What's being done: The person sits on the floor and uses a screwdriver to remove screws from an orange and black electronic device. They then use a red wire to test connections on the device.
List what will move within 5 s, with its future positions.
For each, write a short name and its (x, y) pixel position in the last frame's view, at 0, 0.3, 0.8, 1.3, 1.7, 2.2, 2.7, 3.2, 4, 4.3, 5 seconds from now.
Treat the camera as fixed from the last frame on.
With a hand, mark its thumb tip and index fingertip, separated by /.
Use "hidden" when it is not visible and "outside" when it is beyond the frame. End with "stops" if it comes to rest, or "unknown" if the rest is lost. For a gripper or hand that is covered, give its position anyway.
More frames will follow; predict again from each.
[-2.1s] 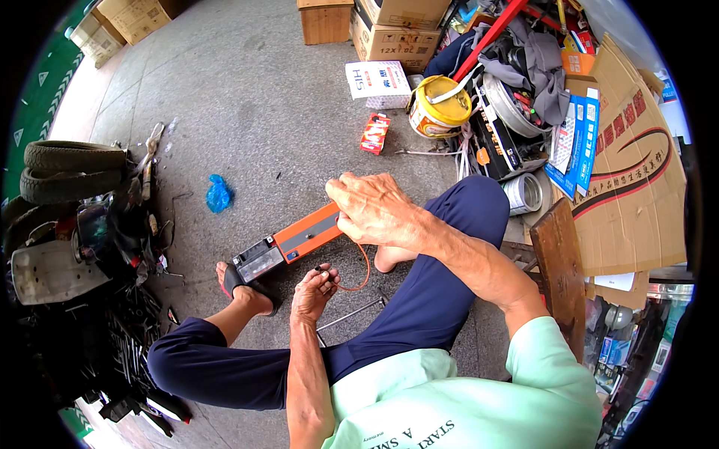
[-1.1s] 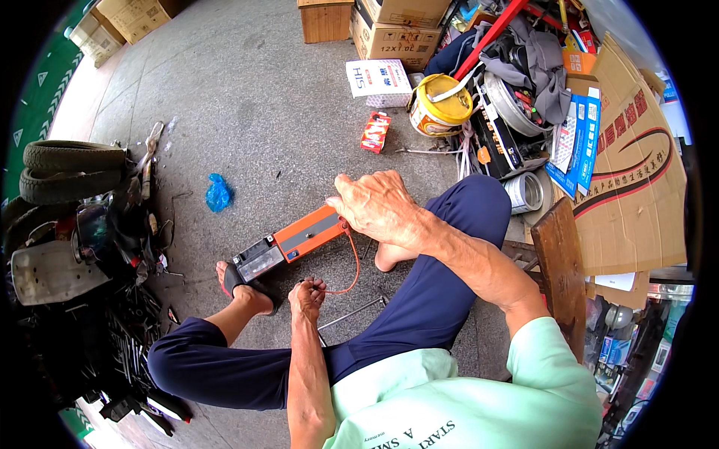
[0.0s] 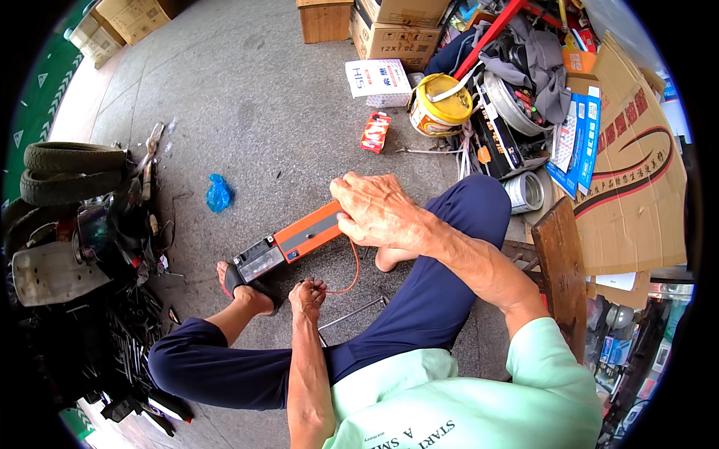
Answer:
red wire: (357, 274) (357, 274) (356, 274) (357, 274) (357, 275) (357, 275) (340, 277) (344, 259) hidden hidden (358, 284)
left hand: (311, 282)/(312, 279) (310, 282)/(312, 279) (310, 283)/(312, 279) (311, 282)/(312, 279) (311, 282)/(312, 279) (312, 282)/(313, 279) (305, 286)/(302, 289) (343, 265)/(337, 258) (361, 211)/(361, 207) (372, 196)/(370, 194) (346, 233)/(350, 236)
right hand: (338, 213)/(346, 195) (346, 216)/(349, 199) (346, 220)/(352, 206) (345, 215)/(348, 198) (342, 220)/(351, 202) (338, 214)/(349, 200) (345, 215)/(352, 201) (342, 220)/(348, 196) (323, 230)/(323, 209) (325, 224)/(317, 200) (343, 218)/(345, 199)

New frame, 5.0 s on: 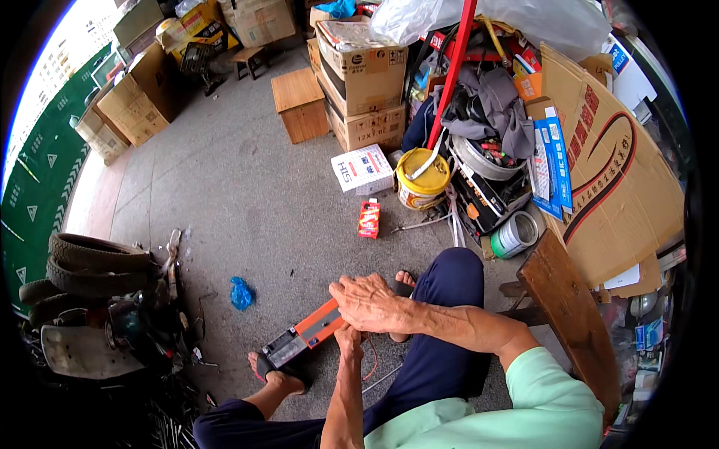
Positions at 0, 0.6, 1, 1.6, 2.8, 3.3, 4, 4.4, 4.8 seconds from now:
red-handled screwdriver: hidden hidden hidden hidden hidden hidden hidden (319, 339) (323, 325)
red wire: (374, 359) (373, 367) (370, 380) (350, 390) (347, 388) (347, 385) (343, 389) (356, 391) (347, 398)
left hand: (355, 318)/(359, 319) (356, 324)/(361, 325) (337, 350)/(340, 346) (313, 351)/(317, 348) (308, 350)/(315, 349) (312, 346)/(321, 348) (307, 343)/(314, 344) (328, 348)/(334, 348) (308, 349)/(314, 348)
right hand: (343, 311)/(341, 295) (348, 302)/(347, 287) (357, 324)/(352, 314) (335, 330)/(336, 319) (310, 347)/(301, 338) (314, 342)/(308, 334) (299, 360)/(292, 348) (323, 343)/(330, 329) (321, 333)/(326, 319)

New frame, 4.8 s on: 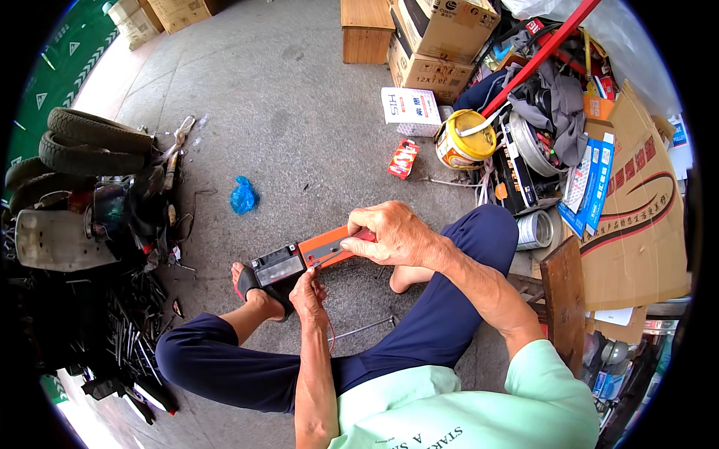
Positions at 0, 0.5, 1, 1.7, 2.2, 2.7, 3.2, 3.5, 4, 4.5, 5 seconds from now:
red-handled screwdriver: (353, 241) (339, 262) hidden hidden (383, 274) (398, 279) (391, 275) (499, 281) (517, 292) (495, 260) (494, 265)
red wire: (334, 335) (333, 327) (321, 331) hidden hidden (334, 321) (335, 319) (335, 319) (335, 328) (329, 312) (325, 296)
left hand: (310, 270)/(316, 270) (290, 273)/(300, 272) (293, 274)/(302, 273) (309, 271)/(315, 272) (318, 271)/(321, 262) (337, 279)/(338, 268) (331, 276)/(333, 268) (319, 271)/(324, 269) (336, 288)/(333, 283) (327, 295)/(326, 294) (332, 298)/(331, 296)
right hand: (348, 250)/(358, 236) (336, 274)/(335, 264) (332, 278)/(342, 268) (324, 307)/(325, 294) (377, 271)/(391, 269) (395, 271)/(408, 273) (380, 275)/(397, 271) (500, 258)/(497, 269) (537, 247)/(521, 270) (487, 241)/(495, 257) (483, 247)/(492, 255)

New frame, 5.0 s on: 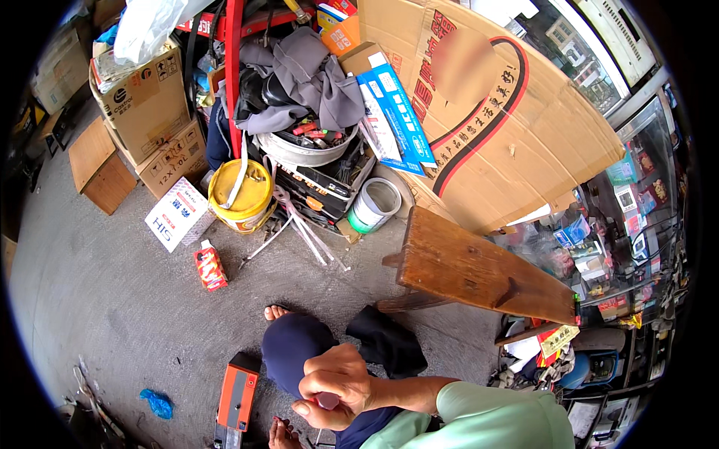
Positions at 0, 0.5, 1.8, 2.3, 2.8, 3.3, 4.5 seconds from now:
red-handled screwdriver: (326, 402) (304, 399) (272, 418) (270, 418) (270, 415) (265, 422) (297, 376)
red wire: (272, 430) (257, 423) (276, 429) (278, 432) (276, 429) hidden (269, 423)
left hand: (279, 422)/(278, 418) (259, 426)/(257, 421) (259, 422)/(252, 416) (258, 425)/(253, 417) (265, 425)/(253, 418) (256, 430)/(250, 423) (261, 424)/(265, 422)
right hand: (299, 399)/(315, 395) (300, 370)/(316, 372) (258, 425)/(256, 420) (260, 423)/(255, 421) (264, 422)/(259, 419) (258, 424)/(252, 423) (257, 364)/(254, 360)

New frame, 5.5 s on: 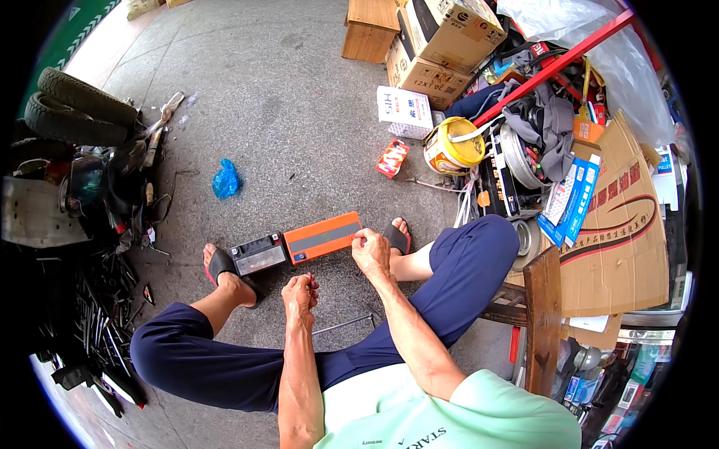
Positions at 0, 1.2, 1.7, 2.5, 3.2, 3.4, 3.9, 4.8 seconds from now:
red-handled screwdriver: hidden hidden hidden hidden (335, 272) (337, 273) (321, 284) hidden
red wire: (311, 280) (315, 280) (315, 280) (316, 278) (319, 318) (320, 320) (324, 324) (323, 315)
left hand: (307, 275)/(311, 279) (311, 276)/(314, 278) (310, 275)/(314, 278) (312, 275)/(315, 278) (314, 267)/(318, 266) (317, 270)/(318, 267) (296, 275)/(299, 279) (282, 273)/(285, 269)
right hand: (357, 237)/(358, 236) (353, 236)/(358, 237) (354, 237)/(359, 238) (356, 237)/(359, 237) (322, 268)/(322, 263) (324, 271)/(323, 267) (310, 280)/(309, 274) (334, 266)/(339, 268)

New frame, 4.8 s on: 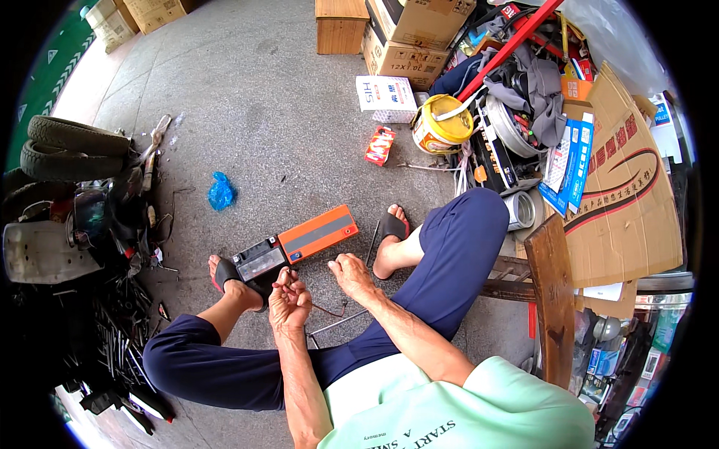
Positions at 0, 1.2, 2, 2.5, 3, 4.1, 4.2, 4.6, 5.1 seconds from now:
red-handled screwdriver: hidden (361, 278) (358, 283) (361, 290) (360, 290) (388, 250) (387, 249) (382, 238) (369, 227)
red wire: (325, 311) (325, 300) (322, 301) (335, 300) (331, 301) (378, 275) (378, 274) (378, 275) (340, 260)
left hand: (280, 275)/(282, 271) (278, 269)/(284, 269) (282, 269)/(290, 266) (290, 270)/(293, 263) (296, 271)/(299, 268) (352, 239)/(352, 240) (352, 238)/(352, 240) (352, 237)/(352, 239) (347, 244)/(349, 243)
right hand: (332, 262)/(339, 263) (386, 266)/(382, 272) (376, 277)/(381, 279) (379, 288)/(384, 289) (371, 296)/(381, 286) (402, 265)/(403, 250) (401, 263)/(402, 248) (398, 252)/(396, 236) (375, 236)/(381, 224)

